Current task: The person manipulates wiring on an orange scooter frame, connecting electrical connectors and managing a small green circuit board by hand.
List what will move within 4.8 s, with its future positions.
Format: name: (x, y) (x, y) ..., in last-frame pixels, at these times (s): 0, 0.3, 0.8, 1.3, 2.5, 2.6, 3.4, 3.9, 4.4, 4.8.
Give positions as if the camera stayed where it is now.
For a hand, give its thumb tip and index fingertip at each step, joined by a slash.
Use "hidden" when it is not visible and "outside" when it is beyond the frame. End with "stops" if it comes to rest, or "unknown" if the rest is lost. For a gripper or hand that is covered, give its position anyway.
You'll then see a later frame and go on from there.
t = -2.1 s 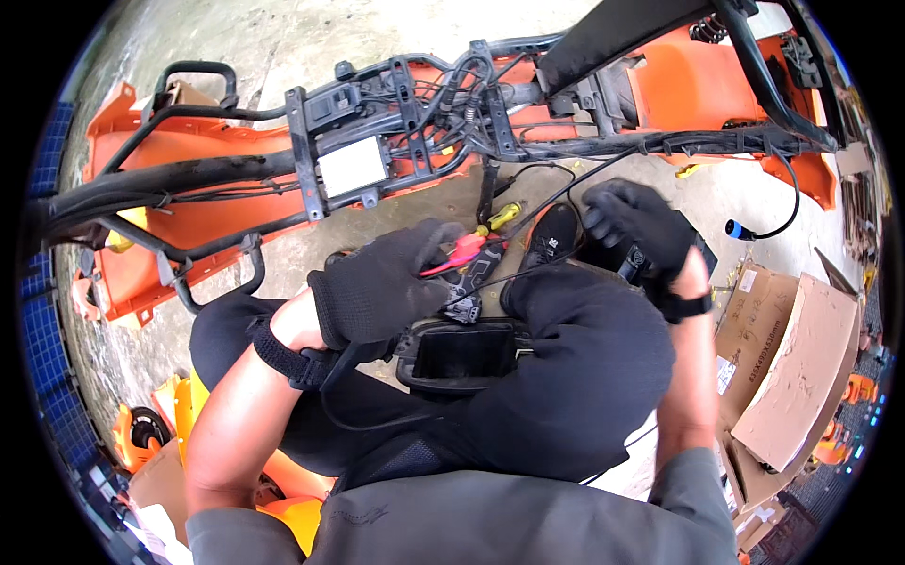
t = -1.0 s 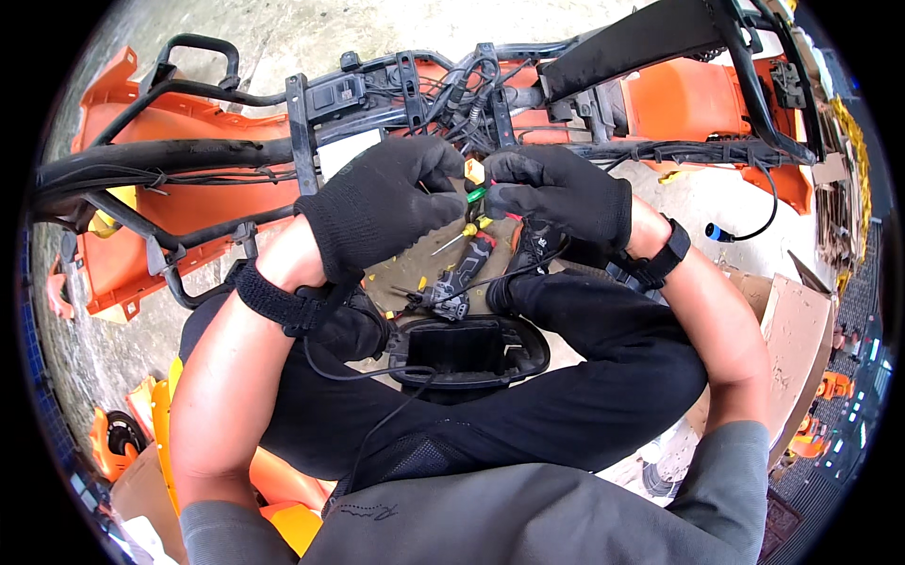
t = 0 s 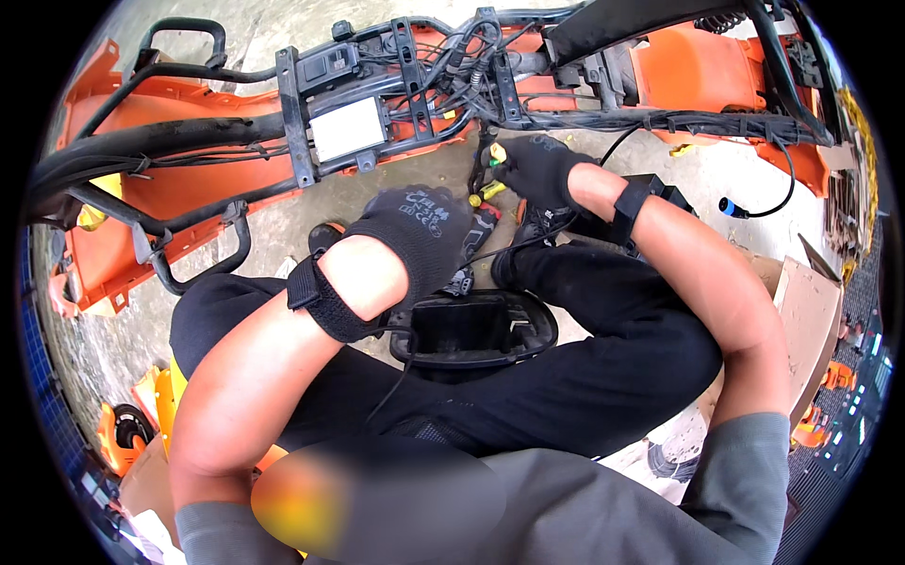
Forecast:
cable with red fuse holder and yellow and green plugs: (502, 161) (495, 127) (487, 114) (493, 121) (469, 94) (473, 94) (500, 125) (494, 109) (498, 111) (496, 101)
yellow controller lead connector: (450, 114) (450, 114) (450, 114) (450, 114) hidden hidden (458, 120) (465, 127) stops
left hand: (456, 247)/(451, 223) (467, 240)/(469, 227) (468, 231)/(457, 219) (465, 153)/(465, 152) (440, 131)/(449, 129) (442, 118)/(464, 115) (449, 117)/(467, 112) (453, 127)/(473, 124) (459, 125)/(478, 130) (457, 126)/(479, 132)
right hand: (498, 173)/(494, 165) (481, 140)/(480, 137) (457, 106)/(465, 117) (454, 108)/(447, 110) (455, 102)/(459, 95) (457, 107)/(459, 102) (464, 104)/(464, 112) (458, 97)/(456, 100) (459, 96)/(460, 101) (492, 56)/(471, 78)

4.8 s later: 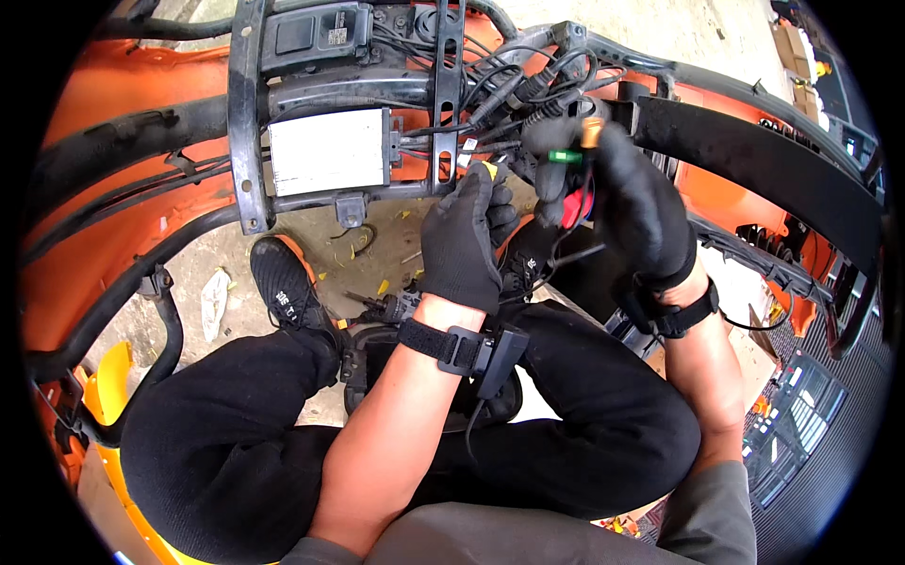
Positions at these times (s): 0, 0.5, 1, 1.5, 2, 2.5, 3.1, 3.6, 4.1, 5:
cable with red fuse holder and yellow and green plugs: (577, 201) (541, 228) (534, 222) (530, 223) (531, 226) (530, 228) (660, 263) (569, 144) (531, 158) (640, 223)
yellow controller lead connector: (489, 169) (484, 168) (485, 167) (481, 167) (482, 166) (482, 166) (473, 154) hidden hidden hidden
left hand: (475, 168)/(498, 179) (467, 167)/(500, 170) (465, 166)/(497, 166) (460, 163)/(495, 163) (463, 165)/(486, 159) (459, 164)/(497, 165) (534, 247)/(541, 215) (595, 232)/(598, 222) (524, 292)/(568, 261) (633, 246)/(639, 184)
right hand: (609, 144)/(540, 134) (542, 199)/(513, 192) (530, 206)/(513, 192) (531, 209)/(513, 193) (532, 214)/(515, 199) (532, 215)/(513, 202) (710, 257)/(681, 211) (699, 226)/(668, 182) (554, 284)/(532, 238) (633, 278)/(571, 271)

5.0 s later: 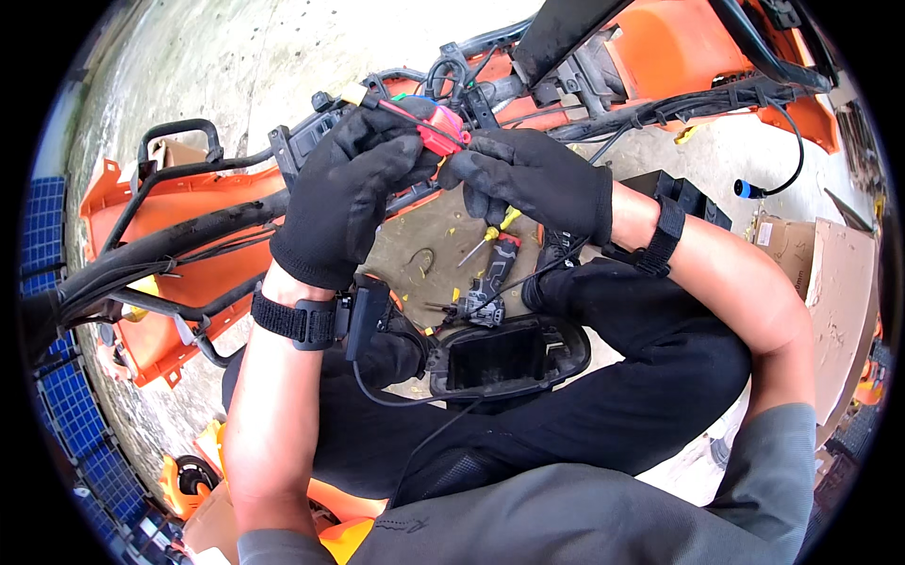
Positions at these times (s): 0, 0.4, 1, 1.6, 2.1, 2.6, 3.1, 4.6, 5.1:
cable with red fuse holder and yellow and green plugs: (441, 131) (447, 134) (443, 140) (445, 140) (445, 148) (445, 162) (471, 149) (395, 149) (431, 137)
left hand: (412, 143)/(427, 115) (429, 152)/(446, 120) (407, 153)/(424, 126) (394, 145)/(410, 163) (412, 144)/(421, 162) (406, 155)/(427, 137) (445, 187)/(463, 170) (438, 157)/(453, 180) (392, 116)/(445, 133)
right hand: (457, 160)/(453, 184) (463, 150)/(457, 202) (453, 172)/(452, 187) (472, 179)/(467, 178) (466, 184)/(464, 165) (467, 200)/(456, 173) (492, 193)/(484, 179) (467, 182)/(450, 162) (489, 144)/(479, 108)

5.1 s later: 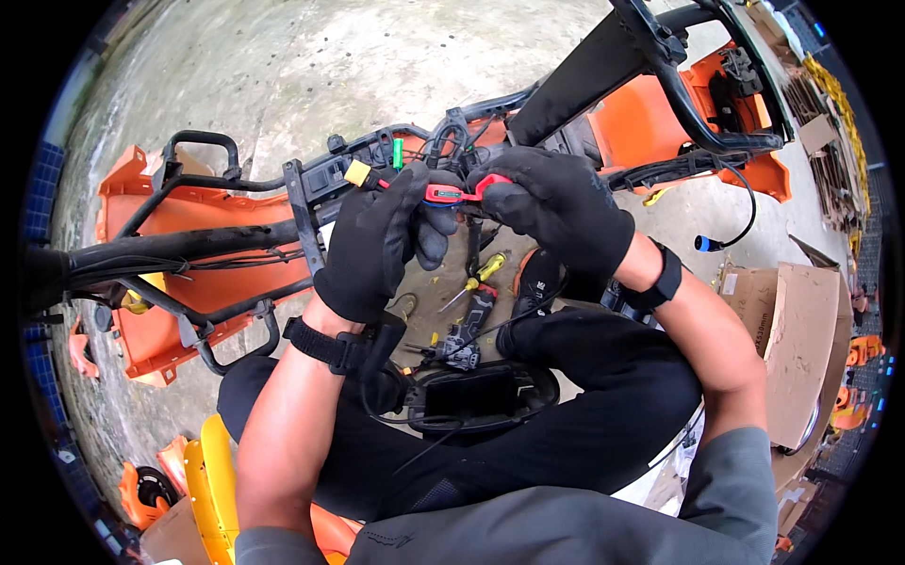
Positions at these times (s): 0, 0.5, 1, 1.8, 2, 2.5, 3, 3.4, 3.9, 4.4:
cable with red fuse holder and yellow and green plugs: (444, 194) (444, 194) (452, 191) (453, 191) (461, 200) (463, 200) (461, 222) (460, 231) (467, 198) (471, 214)
small green blade fuse: (445, 195) (448, 210) (458, 183) (455, 180) (463, 184) (471, 186) hidden hidden hidden hidden
left hand: (418, 173)/(454, 191) (412, 175)/(454, 176) (415, 172)/(462, 182) (424, 178)/(460, 210) (442, 190)/(472, 202) (433, 180)/(469, 200) (450, 199)/(469, 220) (449, 206)/(465, 229) (476, 221)/(479, 224) (468, 239)/(475, 241)
right hand: (488, 203)/(483, 174) (510, 206)/(485, 181) (496, 167)/(482, 179) (510, 162)/(498, 135) (487, 192)/(475, 161) (497, 216)/(487, 178) (493, 232)/(485, 204) (483, 242)/(490, 225) (492, 205)/(492, 191) (497, 223)/(498, 208)

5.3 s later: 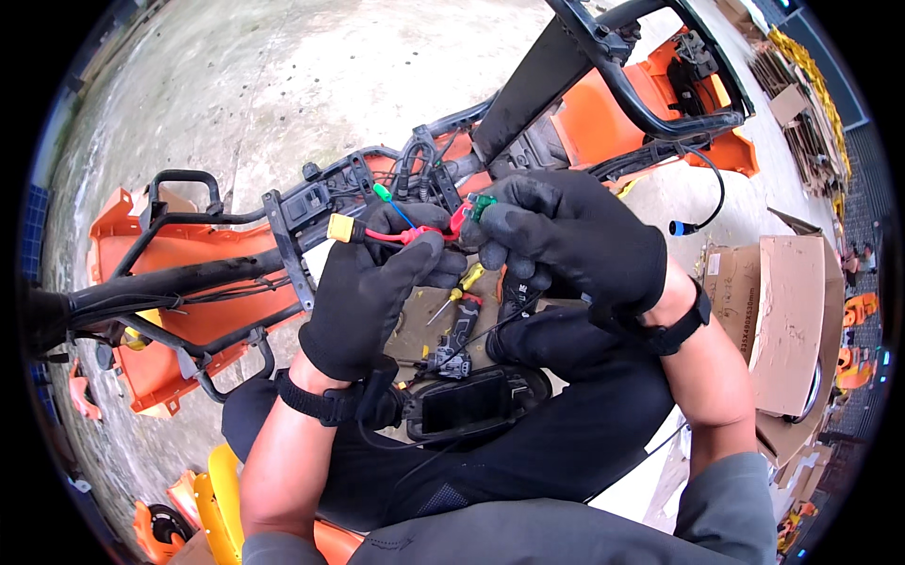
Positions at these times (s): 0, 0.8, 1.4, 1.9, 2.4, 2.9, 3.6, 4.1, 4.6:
cable with red fuse holder and yellow and green plugs: (420, 236) (428, 234) (432, 230) (434, 231) (434, 231) (434, 229) (438, 232) (429, 234) (428, 234)
small green blade fuse: (481, 208) (476, 229) (473, 228) (474, 231) (474, 238) (480, 241) (484, 218) (476, 223) (476, 225)
left hand: (433, 236)/(441, 220) (446, 236)/(453, 216) (455, 241)/(459, 207) (459, 244)/(464, 218) (457, 243)/(466, 215) (458, 244)/(468, 218) (463, 247)/(465, 230) (459, 243)/(461, 233) (457, 238)/(461, 231)
right hand: (493, 215)/(493, 247) (493, 247)/(495, 253) (495, 238)/(492, 250) (496, 227)/(487, 253) (501, 250)/(480, 254) (509, 253)/(482, 250) (502, 215)/(500, 221) (498, 223)/(493, 223) (495, 225)/(492, 228)

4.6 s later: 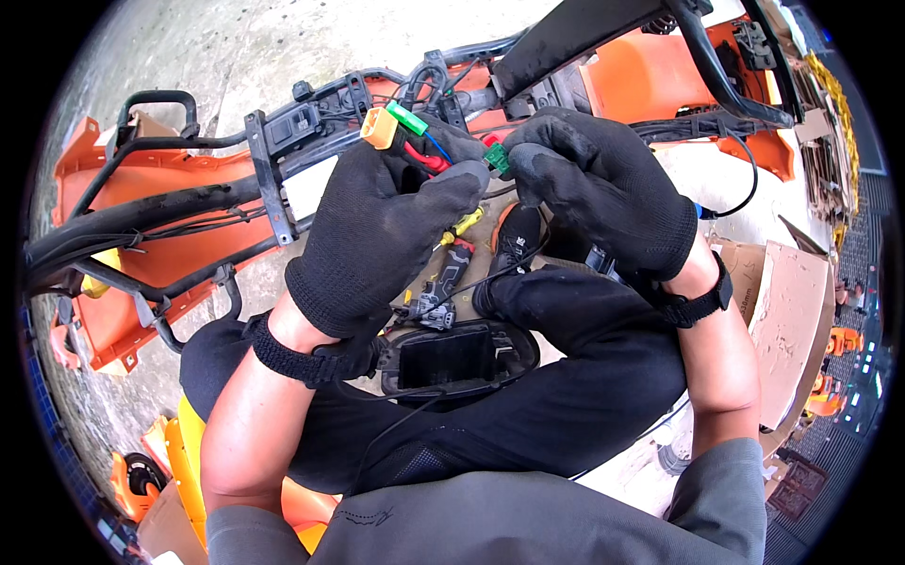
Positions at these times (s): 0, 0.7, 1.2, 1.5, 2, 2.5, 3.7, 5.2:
cable with red fuse holder and yellow and green plugs: (436, 162) (432, 156) (437, 157) (434, 163) (435, 165) (442, 154) (426, 145) (435, 126)
small green blade fuse: (498, 160) (496, 153) (499, 153) (492, 160) (497, 162) (490, 125) (459, 117) (475, 100)
left hand: (474, 172)/(476, 165) (459, 176)/(475, 160) (469, 177)/(471, 164) (471, 179)/(471, 163) (463, 178)/(470, 149) (436, 142)/(448, 118) (415, 124)/(428, 105) (413, 160)/(412, 136)
right hand: (524, 163)/(515, 167) (524, 155)/(518, 166) (522, 153)/(521, 176) (519, 163)/(518, 175) (519, 168)/(518, 163) (512, 136)/(499, 129) (476, 125)/(467, 130) (483, 114)/(480, 117)

